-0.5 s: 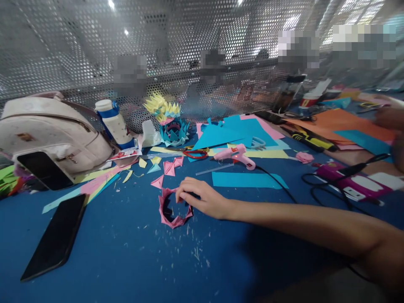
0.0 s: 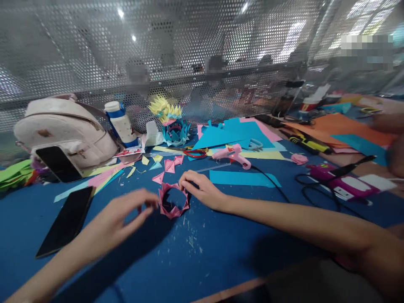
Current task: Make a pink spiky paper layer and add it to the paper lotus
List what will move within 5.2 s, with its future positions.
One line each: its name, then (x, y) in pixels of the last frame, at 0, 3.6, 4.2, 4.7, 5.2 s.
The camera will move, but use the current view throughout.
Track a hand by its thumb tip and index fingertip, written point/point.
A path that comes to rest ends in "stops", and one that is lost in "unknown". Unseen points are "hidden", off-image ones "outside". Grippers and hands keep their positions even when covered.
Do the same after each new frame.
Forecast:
folded pink paper triangle: (158, 178) (158, 178) (170, 168) stops
left hand: (148, 212)/(156, 209) (156, 176)/(155, 178) (166, 166)/(165, 168) (171, 169)/(167, 168) (166, 165)/(168, 167)
right hand: (182, 181)/(183, 191) (161, 181)/(157, 182) (172, 173)/(175, 176) (174, 169)/(175, 170) (175, 170)/(177, 171)

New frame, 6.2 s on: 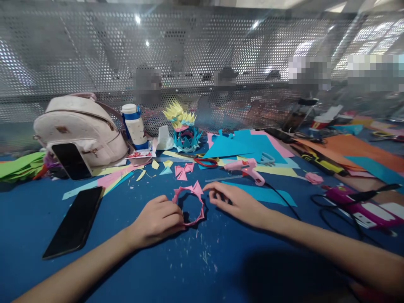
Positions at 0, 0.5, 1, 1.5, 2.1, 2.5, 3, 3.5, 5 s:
pink spiky paper ring: (189, 206) (185, 197) (174, 188) (174, 184) (165, 178) (171, 188) (173, 193) stops
pink hot glue gun: (246, 168) (246, 168) (246, 168) (244, 166) (215, 172) (214, 186) (209, 190) stops
left hand: (184, 224)/(182, 224) (179, 206)/(171, 175) (177, 204)/(177, 197) (173, 196)/(174, 198) (167, 187)/(166, 191) (171, 193)/(172, 196) (173, 195)/(173, 201) stops
right hand: (210, 199)/(203, 191) (197, 196)/(195, 191) (237, 190)/(234, 193) (244, 175)/(242, 172) (212, 182)/(220, 193) (208, 193)/(206, 197) (209, 197)/(205, 198) (209, 197)/(210, 204) (209, 195)/(211, 204)

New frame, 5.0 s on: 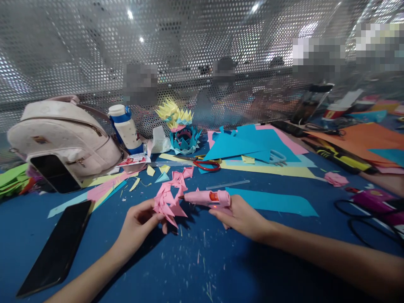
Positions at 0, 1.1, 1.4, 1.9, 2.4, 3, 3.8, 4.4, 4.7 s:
pink spiky paper ring: (169, 204) (167, 202) (166, 201) (164, 200) (162, 198) (164, 199) (161, 193) (158, 193) (156, 192)
pink hot glue gun: (211, 199) (211, 199) (211, 200) (211, 199) (210, 200) (211, 198) (212, 196) (227, 171) (251, 168)
left hand: (166, 212)/(167, 220) (164, 211)/(165, 218) (164, 209)/(164, 217) (162, 207)/(162, 215) (161, 204)/(162, 213) (162, 206)/(163, 215) (159, 203)/(161, 208) (156, 208)/(154, 212) (153, 207)/(155, 210)

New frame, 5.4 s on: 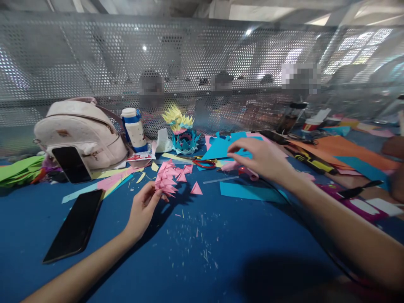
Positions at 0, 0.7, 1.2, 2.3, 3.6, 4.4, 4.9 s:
pink spiky paper ring: (166, 180) (168, 177) (167, 176) (167, 176) (176, 184) (181, 187) (177, 187)
folded pink paper triangle: (196, 189) (196, 190) (193, 191) (196, 192) (187, 187) (180, 197) (177, 192)
left hand: (162, 189)/(165, 191) (165, 189)/(168, 191) (170, 191)/(169, 186) (169, 190)/(169, 185) (173, 195)/(170, 197) (173, 189)/(173, 192) (172, 187)/(169, 190)
right hand: (229, 156)/(229, 155) (196, 186)/(197, 186) (192, 187)/(193, 187) (191, 196)/(192, 195) (189, 183)/(186, 187) (182, 194)/(178, 196) (182, 191)/(176, 191)

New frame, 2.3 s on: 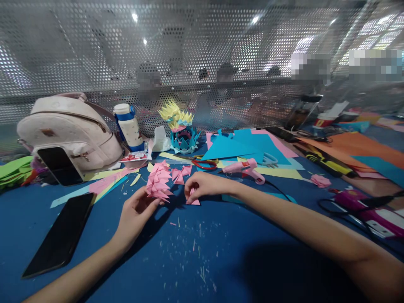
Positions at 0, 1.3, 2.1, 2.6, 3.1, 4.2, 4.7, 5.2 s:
pink spiky paper ring: (159, 182) (170, 191) (174, 195) (171, 194) (170, 195) (165, 192) (162, 199) (163, 200)
folded pink paper triangle: (193, 199) (181, 196) (172, 207) (170, 201) (169, 201) (173, 195) (177, 204) (177, 207)
left hand: (161, 198)/(162, 192) (166, 204)/(163, 206) (164, 199)/(166, 200) (164, 195)/(161, 198) (162, 194)/(159, 199) (174, 212)/(170, 199) (166, 216)/(171, 214) (166, 214)/(170, 215)
right hand: (187, 203)/(189, 201) (183, 191)/(179, 196) (176, 203)/(171, 207) (175, 200)/(169, 199) (172, 202)/(168, 201) (174, 187)/(176, 188) (179, 199)/(177, 196) (179, 200)/(176, 196)

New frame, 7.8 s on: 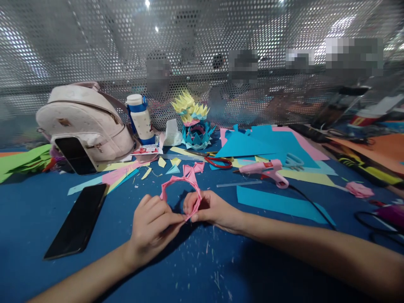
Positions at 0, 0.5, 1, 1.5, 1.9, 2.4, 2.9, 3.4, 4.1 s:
pink spiky paper ring: (181, 199) (181, 199) (181, 197) (183, 197) (183, 194) (184, 195) (184, 195) (184, 190) (186, 191)
folded pink paper triangle: (192, 212) (193, 212) (191, 210) (192, 210) (191, 206) (192, 207) (193, 205) (190, 198) (187, 197)
left hand: (182, 216)/(185, 217) (182, 217)/(185, 218) (182, 214)/(185, 215) (183, 215)/(186, 215) (182, 211)/(185, 212) (183, 213)/(184, 216) (184, 213)/(185, 217) (180, 207)/(179, 212) (183, 208)/(184, 204)
right hand: (189, 222)/(190, 213) (189, 221)/(192, 214) (192, 216)/(193, 209) (195, 212)/(196, 207) (195, 206)/(195, 206) (189, 217)/(189, 207) (191, 215)/(190, 206) (191, 205)/(187, 195) (189, 198)/(187, 193)

